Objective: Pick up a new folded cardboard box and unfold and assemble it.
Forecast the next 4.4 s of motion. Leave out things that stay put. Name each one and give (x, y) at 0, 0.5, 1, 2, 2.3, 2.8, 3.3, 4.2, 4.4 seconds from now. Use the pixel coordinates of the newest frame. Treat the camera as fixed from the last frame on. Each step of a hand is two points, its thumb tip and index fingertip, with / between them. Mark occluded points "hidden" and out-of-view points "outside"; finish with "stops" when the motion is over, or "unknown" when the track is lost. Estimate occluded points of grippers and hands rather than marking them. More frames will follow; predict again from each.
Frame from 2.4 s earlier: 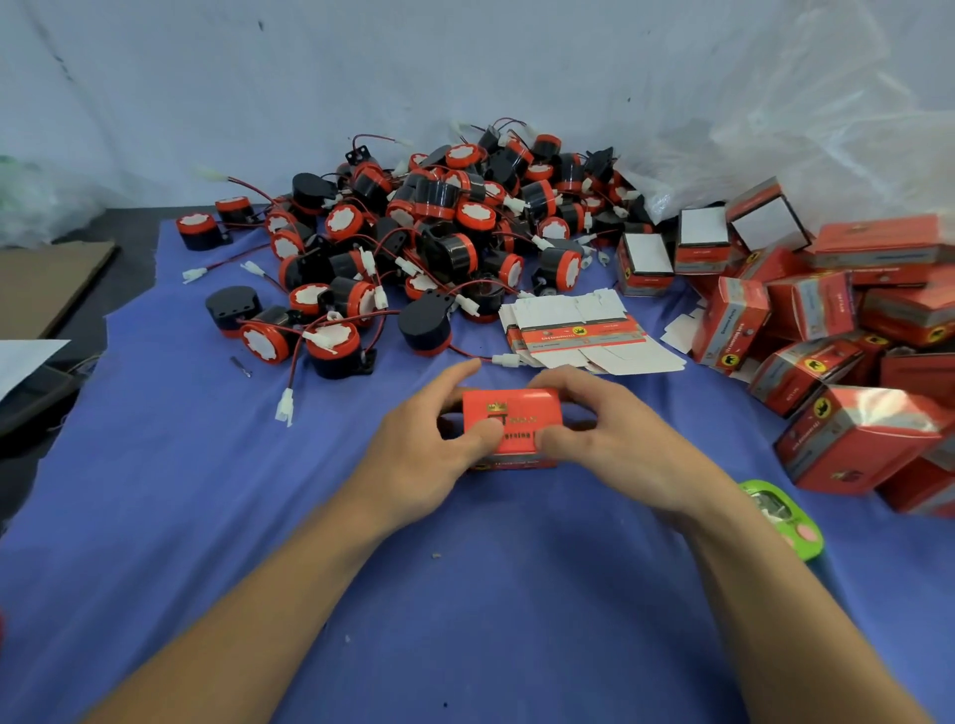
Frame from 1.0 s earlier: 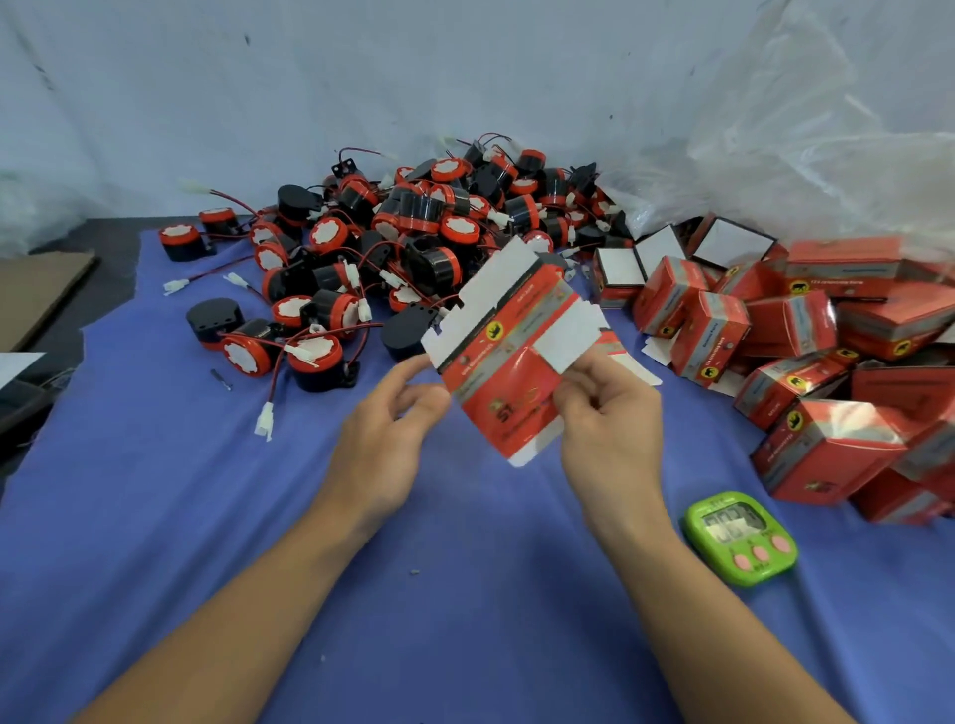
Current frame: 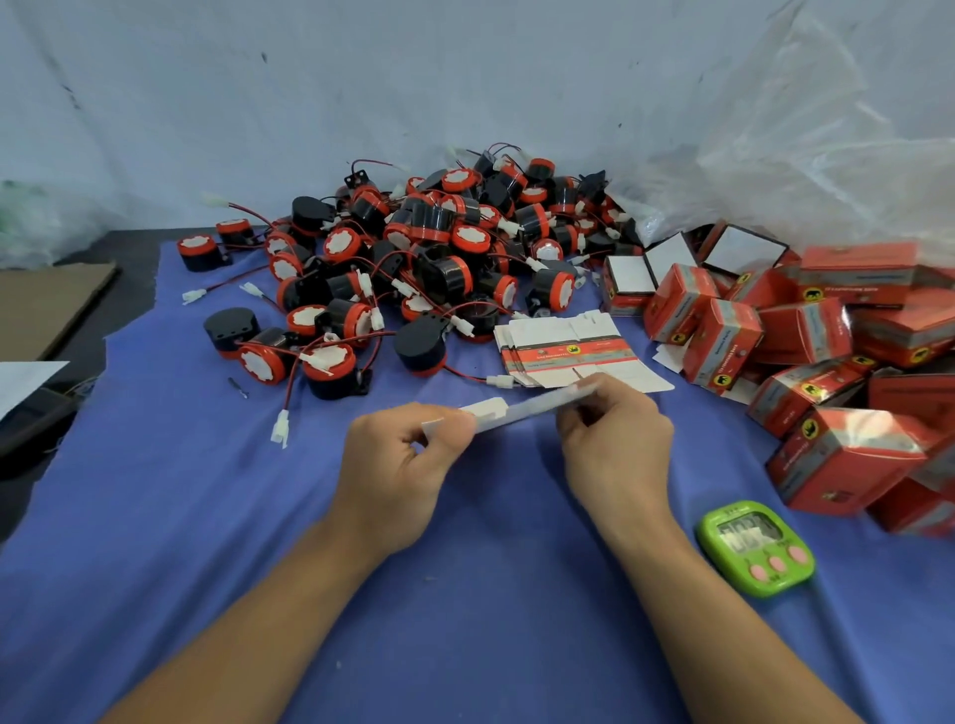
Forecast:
red cardboard box: (507, 409) (469, 408) (477, 403) (480, 416) (487, 421) (471, 417) (486, 433) stops
left hand: (461, 405)/(452, 461) (460, 410)/(463, 436) (434, 383)/(447, 406) (418, 364)/(423, 362) (459, 395)/(495, 365) (408, 387)/(440, 379) (457, 415)/(495, 394) (425, 358)/(502, 357) (453, 387)/(489, 363)
right hand: (573, 408)/(562, 403) (505, 429)/(495, 420) (497, 418)/(483, 424) (530, 395)/(516, 403) (525, 409)/(513, 412) (495, 418)/(488, 390) (519, 429)/(491, 384) (528, 420)/(498, 408) (525, 416)/(501, 399)

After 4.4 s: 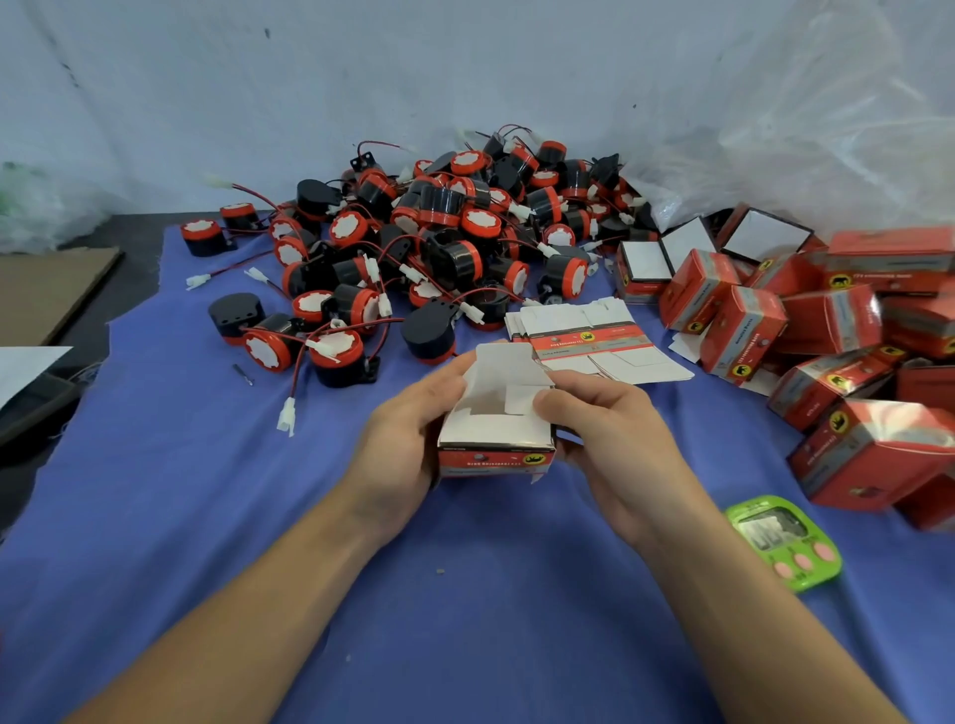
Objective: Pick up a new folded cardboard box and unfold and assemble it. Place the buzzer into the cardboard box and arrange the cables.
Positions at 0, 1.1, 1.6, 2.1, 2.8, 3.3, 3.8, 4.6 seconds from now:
red cardboard box: (497, 421) (513, 434) (500, 434) (482, 392) (455, 399) (454, 404) stops
red and black buzzer with cable: (428, 331) (428, 331) (428, 331) (428, 331) (428, 331) (415, 326) (540, 266) (537, 415)
left hand: (464, 375)/(502, 351) (491, 414)/(512, 360) (453, 364)/(483, 347) (491, 415)/(438, 311) (400, 402)/(414, 323) (404, 409)/(423, 336) (414, 412)/(438, 349) (413, 414)/(445, 353)
right hand: (539, 405)/(514, 388) (536, 425)/(539, 346) (506, 420)/(495, 424) (481, 456)/(497, 416) (548, 398)/(531, 340) (449, 356)/(421, 306) (572, 297)/(606, 247) (564, 388)/(565, 405)

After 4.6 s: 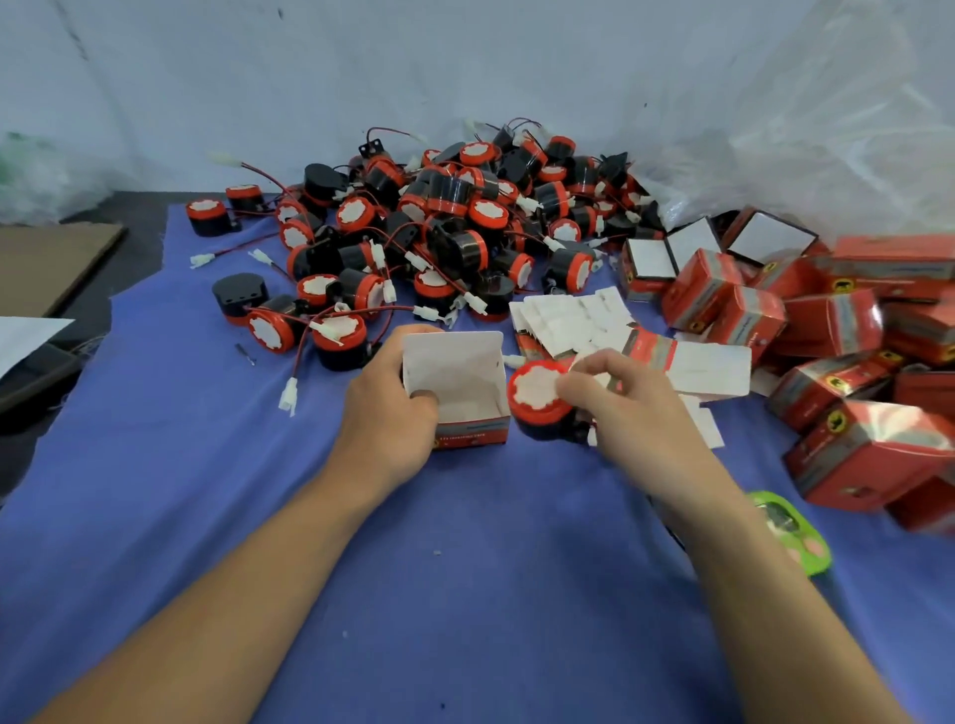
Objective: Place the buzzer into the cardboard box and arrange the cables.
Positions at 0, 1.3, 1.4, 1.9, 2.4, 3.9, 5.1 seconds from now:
red cardboard box: (460, 393) (494, 420) (496, 417) (502, 404) (502, 406) (500, 406) (509, 416)
red and black buzzer with cable: (543, 397) (499, 393) (498, 390) (499, 405) (489, 398) (493, 411) (491, 413)
left hand: (415, 398)/(450, 339) (495, 423)/(504, 345) (498, 422)/(504, 341) (498, 447)/(510, 372) (479, 440)/(497, 361) (505, 433)/(512, 369) (508, 426)/(506, 367)
right hand: (567, 378)/(567, 395) (526, 415)/(495, 343) (511, 434)/(489, 349) (533, 432)/(466, 365) (528, 404)/(553, 337) (552, 433)/(527, 396) (555, 388)/(542, 371)

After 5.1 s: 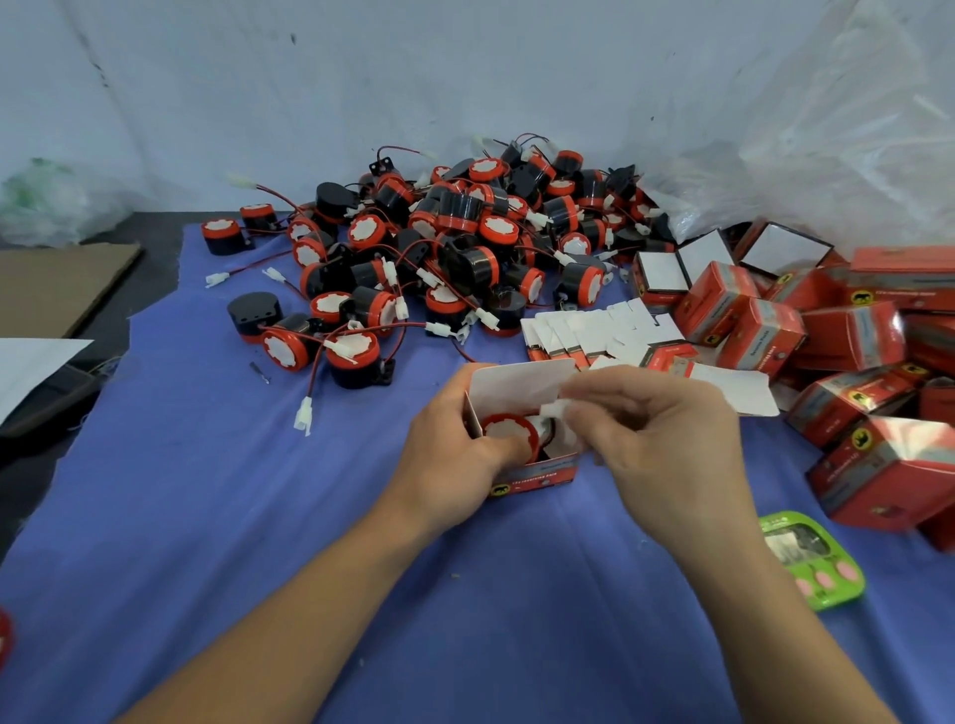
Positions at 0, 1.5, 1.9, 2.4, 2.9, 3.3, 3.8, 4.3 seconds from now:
left hand: (523, 445)/(520, 385) (515, 446)/(525, 375) (521, 450)/(523, 383) (519, 445)/(524, 385) (525, 447)/(526, 386) (521, 445)/(520, 381) (515, 442)/(513, 381) (492, 426)/(519, 380)
right hand: (572, 407)/(558, 391) (546, 426)/(506, 405) (542, 429)/(530, 421) (561, 432)/(543, 428) (548, 429)/(540, 402) (545, 436)/(524, 410) (546, 422)/(531, 391) (541, 436)/(529, 394)

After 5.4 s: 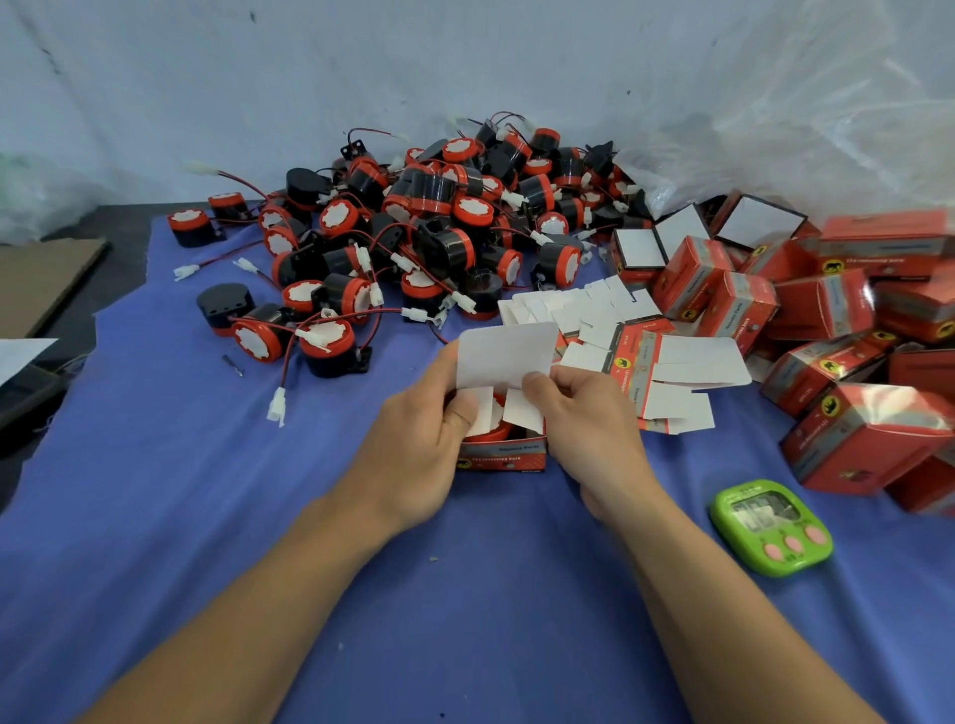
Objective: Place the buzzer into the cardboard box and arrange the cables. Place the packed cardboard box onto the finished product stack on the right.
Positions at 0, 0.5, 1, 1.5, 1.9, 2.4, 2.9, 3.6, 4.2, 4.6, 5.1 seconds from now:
red cardboard box: (503, 415) (497, 435) (501, 445) (509, 442) (506, 440) (501, 441) (500, 437) (489, 430) (570, 399) (858, 197) (858, 197)
red cardboard box: (634, 367) (634, 367) (634, 367) (634, 367) (634, 367) (634, 367) (634, 367) (634, 367) (634, 367) (634, 367) (616, 387)
left hand: (463, 381)/(485, 339) (467, 401)/(486, 390) (442, 441)/(493, 411) (481, 458)/(492, 405) (484, 447)/(496, 413) (466, 445)/(487, 417) (474, 464)/(482, 418) (496, 473)/(479, 404) (598, 341)/(607, 388) (649, 429)/(664, 367) (598, 370)/(625, 349)
right hand: (532, 376)/(524, 410) (526, 407)/(491, 387) (550, 437)/(508, 416) (516, 471)/(502, 414) (522, 444)/(504, 413) (512, 458)/(502, 415) (499, 469)/(517, 371) (500, 493)/(498, 418) (620, 402)/(608, 414) (720, 330)/(700, 311) (642, 426)/(621, 396)

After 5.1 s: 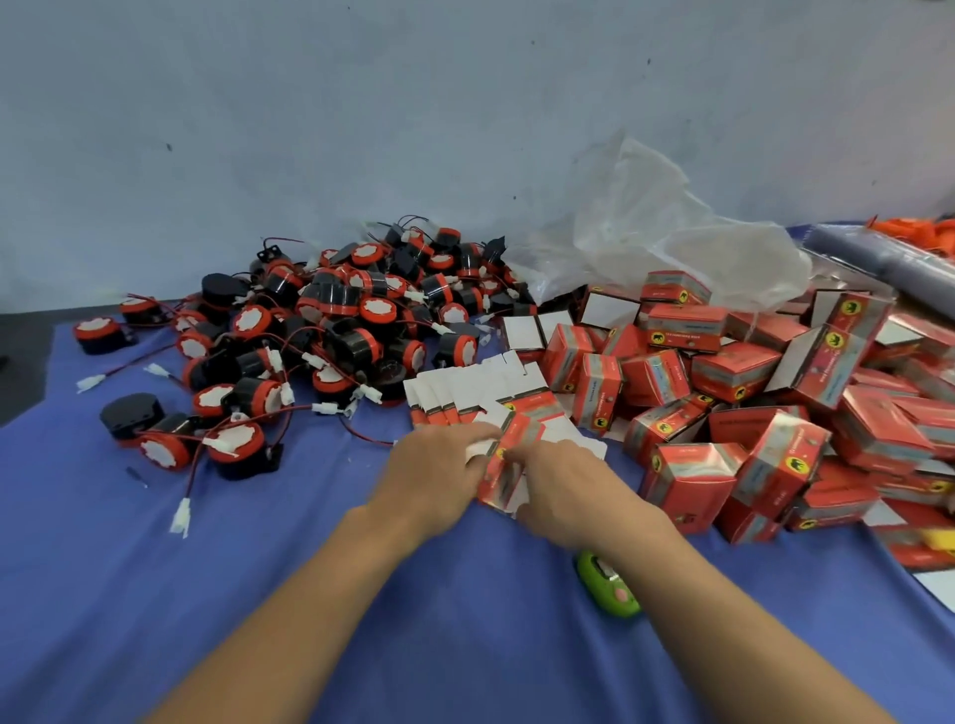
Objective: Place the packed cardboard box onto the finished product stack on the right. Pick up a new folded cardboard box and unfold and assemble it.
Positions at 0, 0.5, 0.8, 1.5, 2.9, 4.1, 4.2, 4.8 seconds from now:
red cardboard box: (506, 460) (377, 424) (371, 471) (399, 455) (413, 494) (418, 473) (406, 457) (395, 479)
left hand: (483, 449)/(504, 428) (294, 411)/(363, 403) (318, 464)/(352, 454) (360, 458)/(366, 443) (373, 489)/(394, 470) (364, 433)/(373, 437) (351, 422)/(348, 419) (375, 466)/(369, 453)
right hand: (523, 494)/(507, 468) (423, 474)/(374, 444) (396, 521)/(365, 481) (354, 555)/(348, 465) (444, 441)/(421, 460) (441, 435)/(418, 412) (435, 437)/(412, 415) (390, 474)/(386, 445)

